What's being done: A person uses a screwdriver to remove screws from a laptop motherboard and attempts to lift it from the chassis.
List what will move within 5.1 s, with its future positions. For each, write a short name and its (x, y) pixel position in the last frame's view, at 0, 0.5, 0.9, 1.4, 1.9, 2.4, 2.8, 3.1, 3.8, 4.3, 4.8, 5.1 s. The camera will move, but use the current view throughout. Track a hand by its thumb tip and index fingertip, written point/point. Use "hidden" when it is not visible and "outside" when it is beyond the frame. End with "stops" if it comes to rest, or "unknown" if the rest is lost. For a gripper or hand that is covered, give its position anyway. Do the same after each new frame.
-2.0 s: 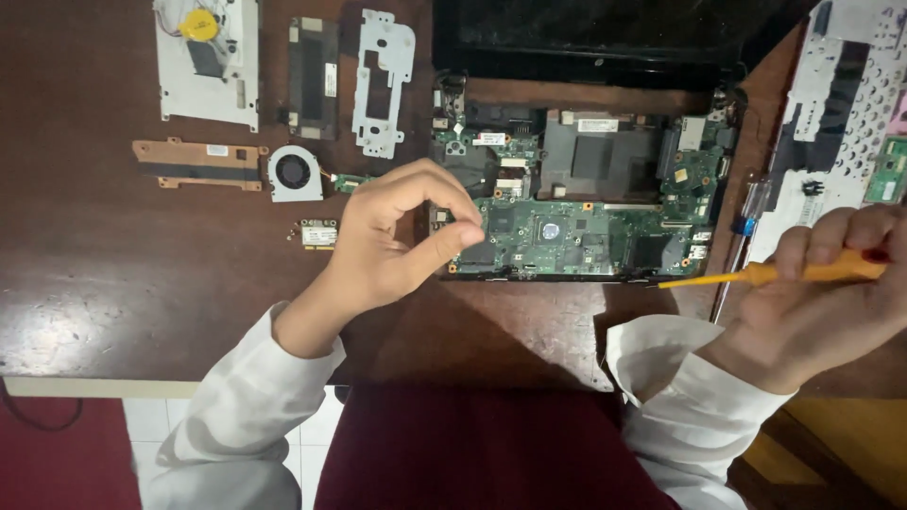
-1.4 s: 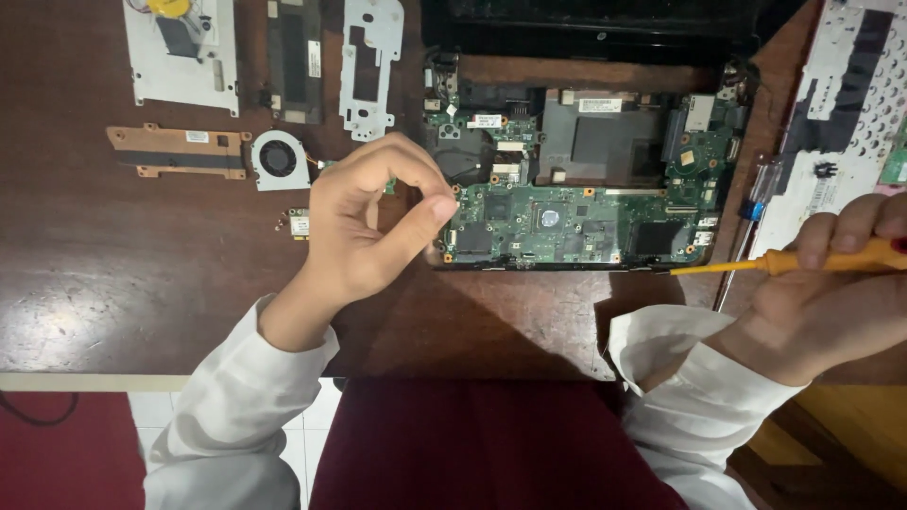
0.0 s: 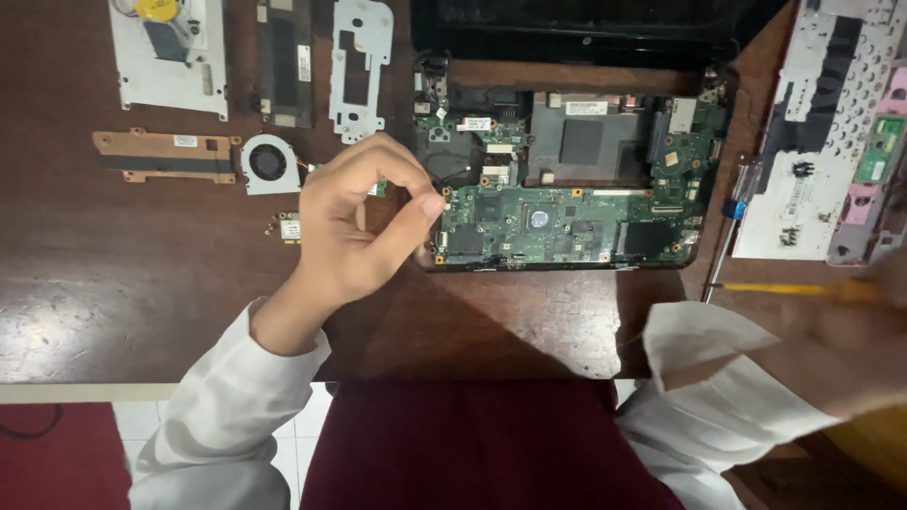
orange screwdriver with red cap: (822, 290) (811, 301) (804, 309) (702, 302) (674, 297) (703, 288) stops
opened black laptop with motherboard: (570, 135) (570, 135) (570, 135) (570, 135) (570, 135) (570, 135) (564, 122) (571, 115) (567, 117) (563, 108) stops
left hand: (439, 190)/(424, 210) (449, 191)/(434, 214) (351, 186)/(374, 196) (313, 251)/(324, 252) (348, 258)/(357, 256) (413, 245)/(397, 259) (405, 233)/(382, 269) (378, 258)/(395, 276) (487, 276)/(497, 299) (557, 304)/(558, 305) (547, 262)/(560, 260) (560, 265)/(577, 263)

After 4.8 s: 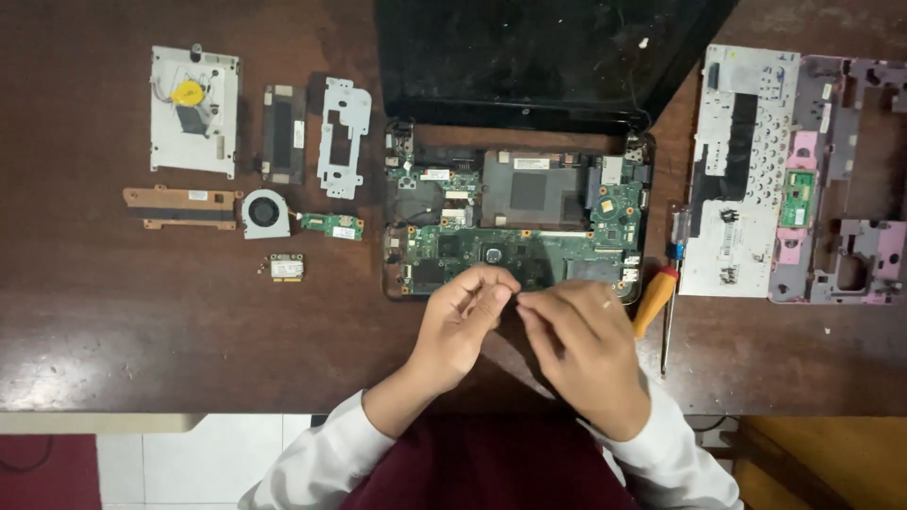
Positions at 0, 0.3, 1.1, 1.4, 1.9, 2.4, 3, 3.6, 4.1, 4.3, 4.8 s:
tiny screw: (517, 293) (524, 291) (738, 291) (728, 273) (732, 269) hidden hidden hidden hidden hidden hidden
thin black cable: hidden hidden hidden hidden hidden hidden hidden hidden (493, 287) (494, 277) (475, 268)
left hand: (503, 289)/(516, 288) (512, 291)/(528, 290) (526, 310)/(542, 300) (526, 308)/(539, 302) (528, 308)/(541, 296) (532, 316)/(550, 313) (416, 292)/(415, 282) (441, 283)/(446, 291) (482, 285)/(486, 280) (485, 278)/(490, 273) (469, 263)/(472, 267)
right hand: (525, 305)/(522, 297) (527, 294)/(522, 293) (747, 294)/(747, 291) (728, 280)/(729, 280) (729, 278)/(733, 274) (747, 303)/(742, 297) (592, 299)/(593, 285) (594, 295)/(602, 293) stops

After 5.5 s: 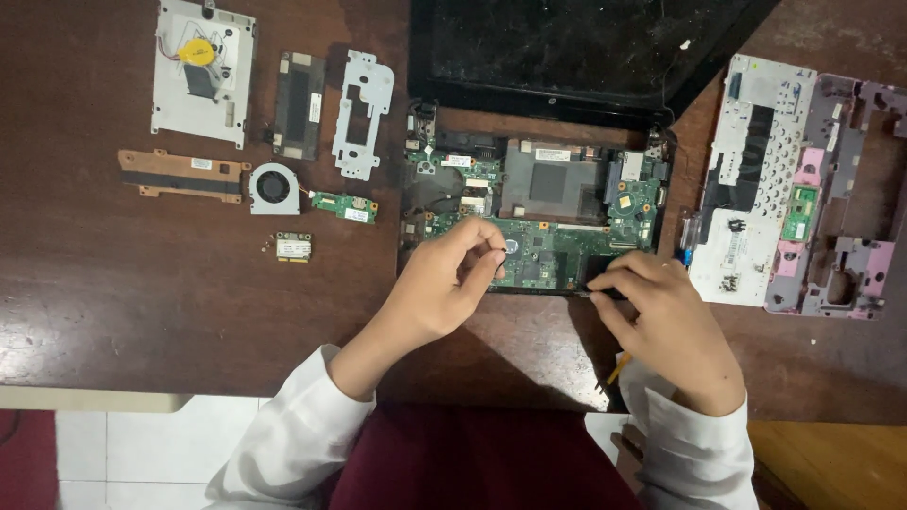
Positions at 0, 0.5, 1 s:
right hand: (591, 299)/(590, 291) (594, 302)/(592, 291) (585, 321)/(585, 317)

